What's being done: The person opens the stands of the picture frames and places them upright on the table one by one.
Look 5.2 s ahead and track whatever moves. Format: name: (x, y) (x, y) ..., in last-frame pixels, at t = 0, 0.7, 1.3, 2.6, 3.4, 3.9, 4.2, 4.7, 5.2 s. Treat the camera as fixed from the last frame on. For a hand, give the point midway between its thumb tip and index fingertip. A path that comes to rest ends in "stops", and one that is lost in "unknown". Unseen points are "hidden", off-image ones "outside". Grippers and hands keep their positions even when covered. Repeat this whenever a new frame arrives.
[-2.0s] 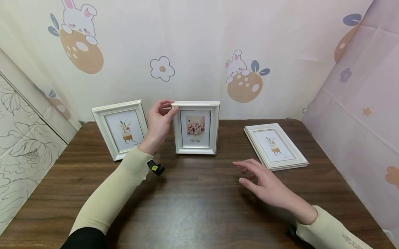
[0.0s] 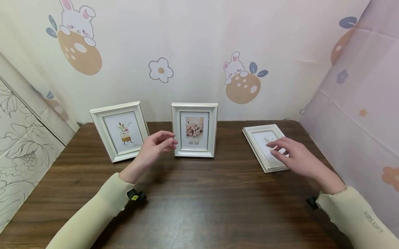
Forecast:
left hand: (179, 138) (186, 164) (183, 177) (164, 167) (154, 152) (159, 157) (164, 162) (170, 172) (171, 176)
right hand: (276, 151) (286, 131) (286, 126) (283, 126) (291, 122) (296, 121) (299, 122) stops

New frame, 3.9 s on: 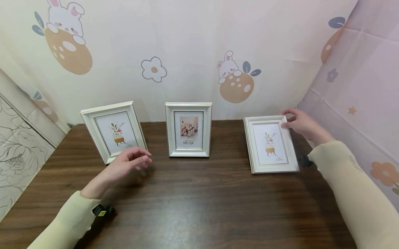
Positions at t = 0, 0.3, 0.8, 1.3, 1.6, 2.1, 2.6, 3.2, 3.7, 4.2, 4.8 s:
white picture frame with potted plant print: (270, 144) (270, 145) (267, 147) (263, 146) (261, 148) (257, 154) (255, 163) (254, 170) (257, 176) (257, 176) (254, 172)
left hand: (154, 158) (159, 163) (165, 173) (166, 176) (166, 170) (170, 163) (179, 162) (205, 175) (226, 189) (237, 205) (235, 205)
right hand: (288, 120) (291, 121) (293, 122) (293, 122) (293, 124) (290, 130) (284, 134) (276, 133) stops

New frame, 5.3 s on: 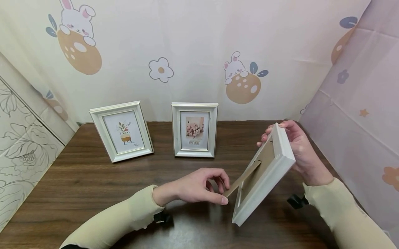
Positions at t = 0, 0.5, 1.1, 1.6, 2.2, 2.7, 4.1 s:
white picture frame with potted plant print: (262, 173) (263, 175) (267, 178) (273, 173) (276, 165) (279, 154) (284, 133)
left hand: (234, 197) (231, 194) (230, 193) (225, 194) (202, 184) (186, 178) (172, 169)
right hand: (285, 134) (284, 135) (283, 138) (293, 132) (307, 131) (314, 128) (325, 117)

